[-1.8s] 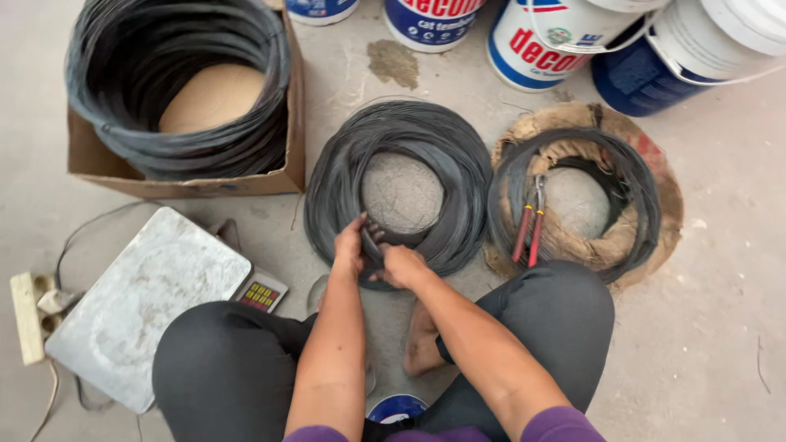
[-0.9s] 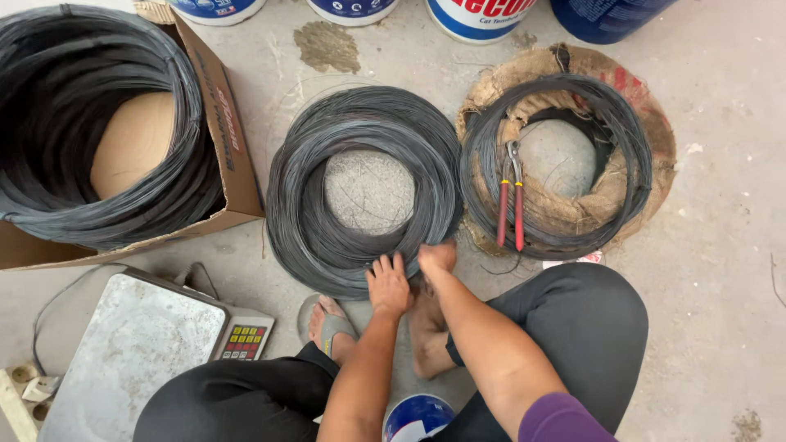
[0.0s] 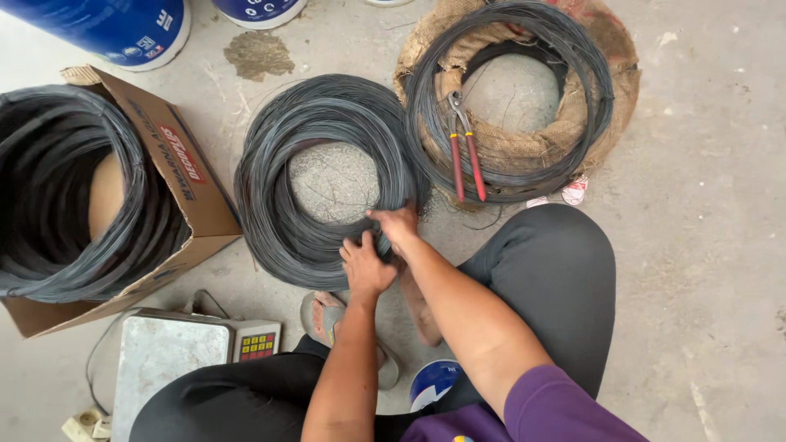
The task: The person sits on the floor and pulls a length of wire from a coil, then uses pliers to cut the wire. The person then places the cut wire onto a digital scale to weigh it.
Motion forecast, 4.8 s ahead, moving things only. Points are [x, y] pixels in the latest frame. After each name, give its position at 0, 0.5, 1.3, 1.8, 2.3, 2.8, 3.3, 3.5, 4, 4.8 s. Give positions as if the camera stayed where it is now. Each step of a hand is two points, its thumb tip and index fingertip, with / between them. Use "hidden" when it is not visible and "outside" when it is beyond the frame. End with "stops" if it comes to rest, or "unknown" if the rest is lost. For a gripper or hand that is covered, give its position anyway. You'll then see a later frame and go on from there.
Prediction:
small bundle of dark wire loops: hidden hidden [236, 203] [261, 221] [256, 215] [197, 233] [227, 237] [190, 237] [278, 168] [309, 188]
left hand: [399, 259]/[373, 241] [390, 242]/[387, 231] [250, 158]/[253, 180] [251, 156]/[254, 166] [259, 158]/[238, 170] [178, 190]/[190, 205] [176, 191]/[196, 224] [187, 188]/[201, 228] [309, 214]/[261, 195] [203, 170]/[222, 176]
right hand: [366, 210]/[400, 200] [363, 207]/[405, 189] [256, 262]/[266, 253] [364, 189]/[402, 198] [267, 248]/[268, 239] [233, 304]/[262, 307] [274, 315]/[294, 307] [256, 330]/[270, 293] [309, 235]/[321, 242] [334, 204]/[352, 227]

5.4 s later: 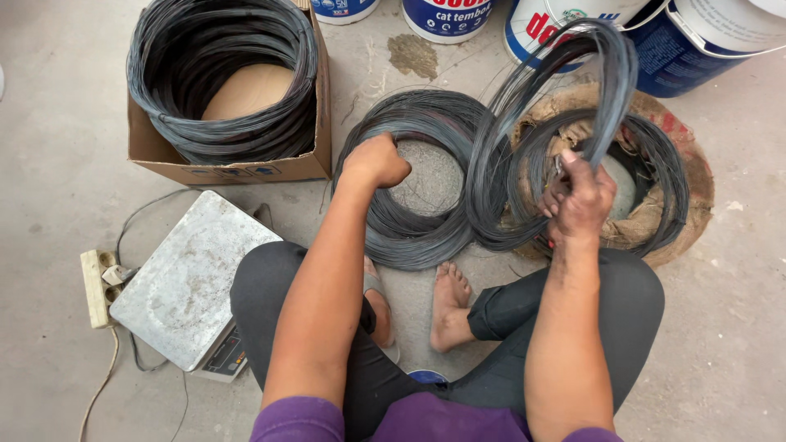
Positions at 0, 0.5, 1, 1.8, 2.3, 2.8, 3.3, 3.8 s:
small bundle of dark wire loops: [550, 135] [629, 66] [641, 75] [570, 131] [529, 120] [452, 126] [424, 80] [433, 91]
left hand: [398, 161]/[391, 150] [425, 202]/[381, 176] [451, 194]/[429, 198] [464, 197]/[424, 184] [501, 203]/[483, 182] [427, 126]/[420, 154] [411, 83]/[409, 111] [422, 80]/[410, 113]
right hand: [570, 150]/[568, 176] [677, 58]/[665, 94] [716, 75]/[694, 106] [564, 114]/[578, 129] [491, 89]/[504, 100] [532, 133]/[546, 137] [471, 214]/[474, 201] [379, 250]/[398, 206]

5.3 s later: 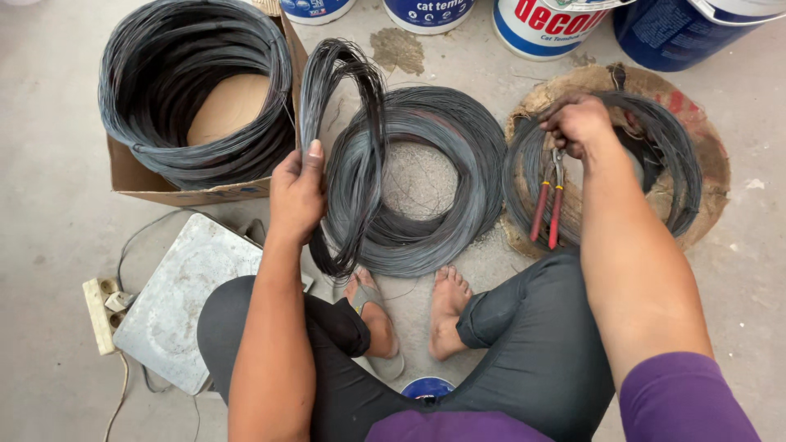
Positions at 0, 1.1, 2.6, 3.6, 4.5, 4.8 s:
small bundle of dark wire loops: [343, 153] [365, 170] [387, 166] [370, 150] [402, 145] [398, 144]
left hand: [312, 145]/[320, 173] [383, 129]/[383, 161] [395, 95]/[392, 121] [383, 101]/[380, 128] [424, 142]/[409, 161] [409, 144]/[394, 172]
right hand: [544, 127]/[545, 118] [503, 117]/[494, 118] [440, 138]/[433, 136] [425, 176]/[419, 178] [516, 154]/[483, 145] [500, 113]/[499, 106]

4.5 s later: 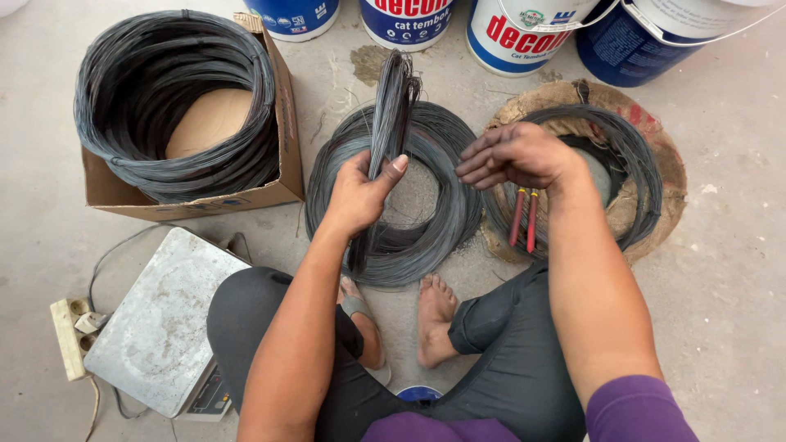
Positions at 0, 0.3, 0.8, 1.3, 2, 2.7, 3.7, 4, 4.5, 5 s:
small bundle of dark wire loops: [383, 160] [380, 159] [429, 165] [420, 175] [383, 163] [397, 175] [358, 121] [342, 127] [327, 128] [371, 131]
left hand: [404, 156]/[390, 175] [390, 158]/[376, 186] [330, 219]/[319, 233] [364, 212]/[348, 237] [325, 194]/[258, 182] [400, 196]/[403, 156] [354, 81]/[338, 122] [316, 88]/[306, 131] [304, 88]/[303, 127] [368, 104]/[365, 139]
right hand: [490, 167]/[460, 159] [475, 129]/[473, 123] [548, 109]/[554, 74] [471, 144]/[544, 35] [455, 145]/[461, 138] [396, 150]/[421, 158] [434, 221]/[449, 236] [429, 211]/[426, 206] [442, 159]/[434, 157] [376, 177]/[371, 147]

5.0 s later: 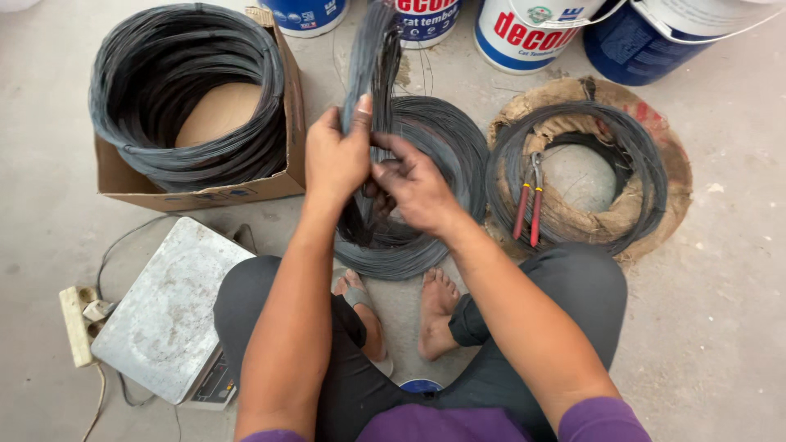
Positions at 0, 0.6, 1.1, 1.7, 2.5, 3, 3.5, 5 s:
small bundle of dark wire loops: [368, 123] [349, 140] [334, 127] [321, 120] [324, 114] [325, 120] [330, 119] [323, 132]
red-handled pliers: [531, 196] [531, 196] [531, 196] [531, 196] [527, 196] [517, 166] [466, 209] [454, 209]
left hand: [365, 96]/[362, 130] [350, 121]/[346, 134] [322, 121]/[321, 136] [295, 100]/[290, 130] [305, 71]/[301, 114] [306, 81]/[298, 125] [316, 84]/[311, 122] [310, 86]/[307, 126]
right hand: [374, 168]/[369, 139] [346, 236]/[339, 215] [341, 241]/[333, 221] [423, 215]/[417, 203] [507, 222]/[531, 213] [498, 205]/[502, 192] [459, 239]/[461, 228] [452, 244]/[449, 227]

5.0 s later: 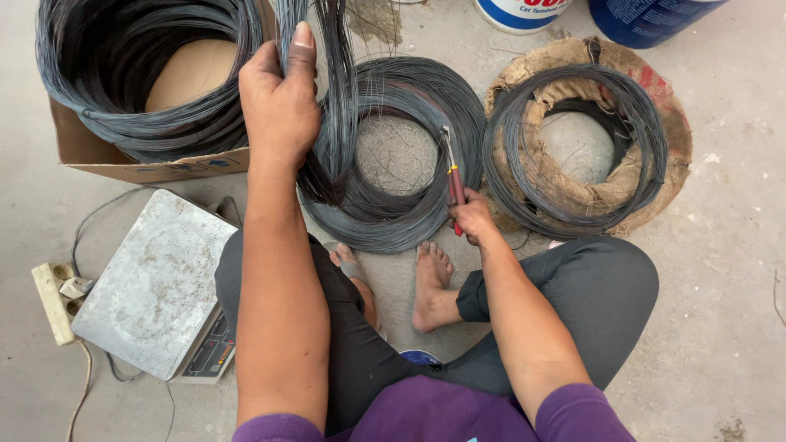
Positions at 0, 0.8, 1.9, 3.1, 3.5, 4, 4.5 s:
small bundle of dark wire loops: [319, 86] [306, 82] [251, 128] [266, 94] [270, 97] [285, 106] [315, 109]
red-handled pliers: [453, 178] [447, 192] [452, 192] [451, 181] [465, 100] [451, 143] [401, 228]
left hand: [303, 29]/[300, 78] [250, 15]/[248, 81] [164, 116]/[177, 173] [236, 34]/[259, 46] [247, 36]/[243, 90] [277, 32]/[294, 39] [306, 37]/[311, 35]
right hand: [449, 215]/[447, 197] [424, 190]/[428, 188] [382, 163]/[374, 151] [446, 196]/[451, 195] [462, 171]/[467, 158] [450, 177]/[449, 136] [402, 240]/[401, 231]

